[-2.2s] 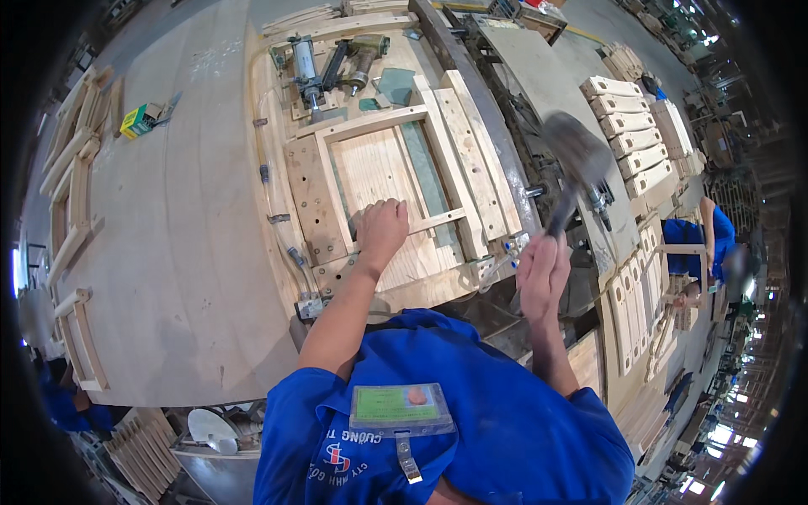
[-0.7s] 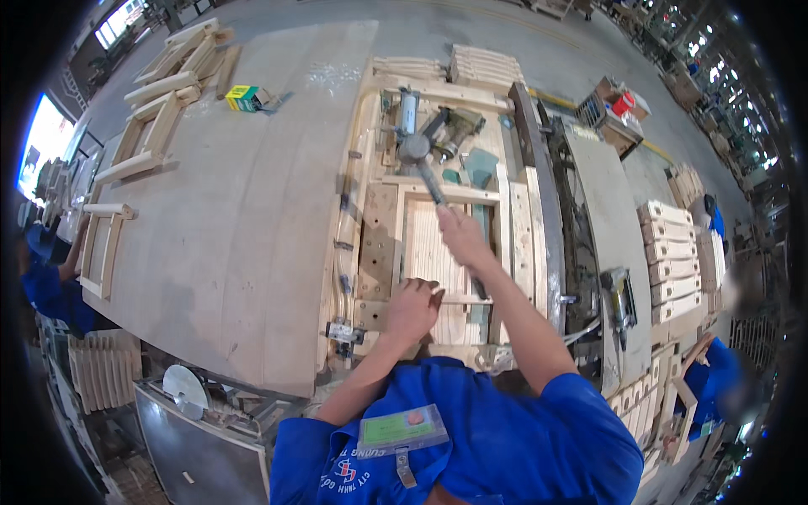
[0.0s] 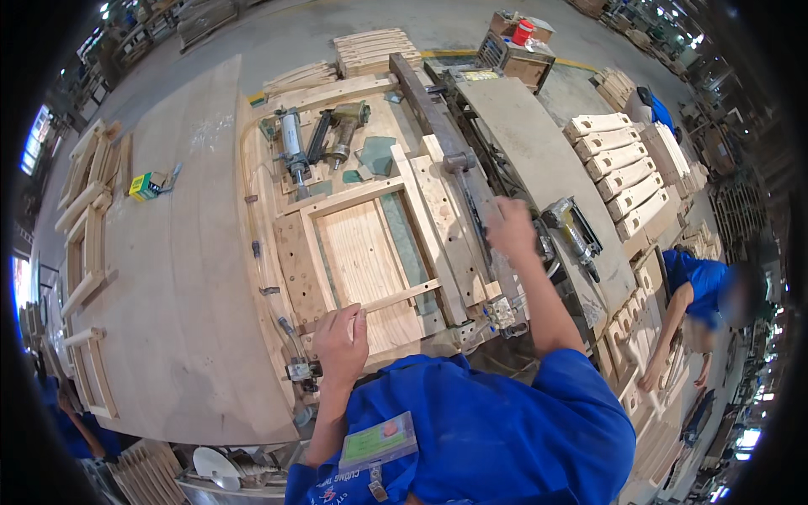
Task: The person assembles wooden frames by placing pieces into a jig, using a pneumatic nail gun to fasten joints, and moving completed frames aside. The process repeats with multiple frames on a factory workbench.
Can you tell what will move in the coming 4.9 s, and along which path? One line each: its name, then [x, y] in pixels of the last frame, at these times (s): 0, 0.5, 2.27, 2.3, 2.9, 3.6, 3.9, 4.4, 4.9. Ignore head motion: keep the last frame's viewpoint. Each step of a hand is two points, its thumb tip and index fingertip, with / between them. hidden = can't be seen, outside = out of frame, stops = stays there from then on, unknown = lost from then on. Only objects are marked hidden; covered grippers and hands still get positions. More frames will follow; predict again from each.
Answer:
grey pneumatic nail gun with hose: [572, 229] [564, 221] [395, 181] [395, 181] [395, 183] [278, 203] [288, 200] [312, 284] [319, 314]
left hand: [359, 316]/[356, 310] [400, 312]/[398, 307] [438, 216]/[433, 221] [438, 216]/[433, 221] [436, 216]/[433, 220] [364, 206]/[367, 203] [364, 204]/[371, 202] [391, 273]/[403, 269] [399, 288]/[407, 288]
right hand: [497, 214]/[504, 198] [569, 230]/[580, 211] [419, 178]/[429, 178] [419, 179]/[429, 178] [419, 179]/[429, 176] [333, 208]/[321, 185] [336, 207]/[323, 182] [365, 284]/[344, 269] [367, 306]/[348, 292]

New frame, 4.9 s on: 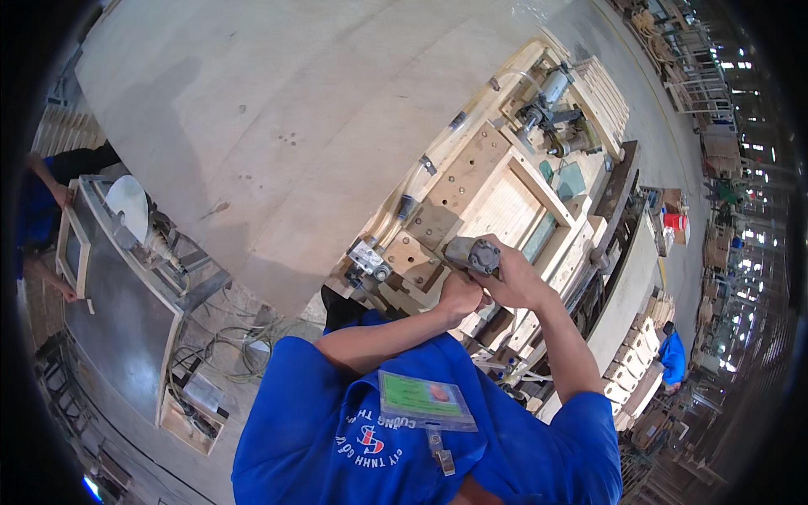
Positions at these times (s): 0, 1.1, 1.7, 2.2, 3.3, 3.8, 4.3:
grey pneumatic nail gun with hose: [476, 258] [600, 326] [590, 353] [584, 366] [589, 378] stops
wooden frame: [508, 230] [508, 230] [508, 230] [508, 230] [508, 233] [499, 225] [576, 224]
left hand: [487, 280]/[490, 285] [465, 266]/[463, 252] [452, 265]/[443, 258] [436, 266]/[432, 256] [473, 295]/[487, 279] [469, 285]/[473, 269] [549, 326]/[554, 310]
right hand: [477, 275]/[474, 247] [589, 331]/[591, 318] [540, 320]/[557, 308] [588, 360]/[603, 356] [498, 382]/[499, 375] [522, 374]/[524, 365] [591, 374]/[588, 365]

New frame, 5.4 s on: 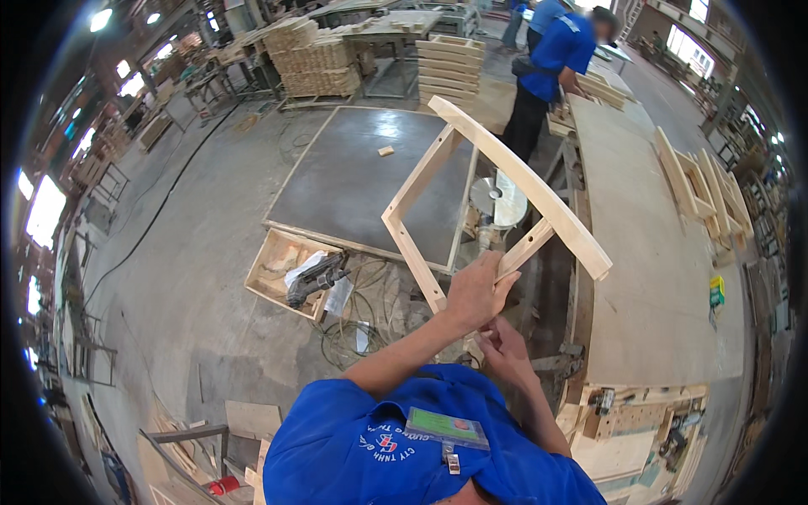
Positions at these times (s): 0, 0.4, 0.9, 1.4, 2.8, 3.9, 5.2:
wooden frame: [477, 205] [484, 183] [486, 168] [443, 123] [412, 121] stops
left hand: [519, 275]/[503, 263] [527, 236]/[510, 225] [536, 198]/[526, 185] [377, 163]/[365, 157] [377, 193]/[362, 182] stops
right hand: [480, 340]/[485, 324] [487, 304]/[493, 283] [483, 242]/[503, 223] [466, 154]/[471, 147] [430, 142]/[435, 129] [380, 151]/[382, 134] [424, 144]/[425, 141]

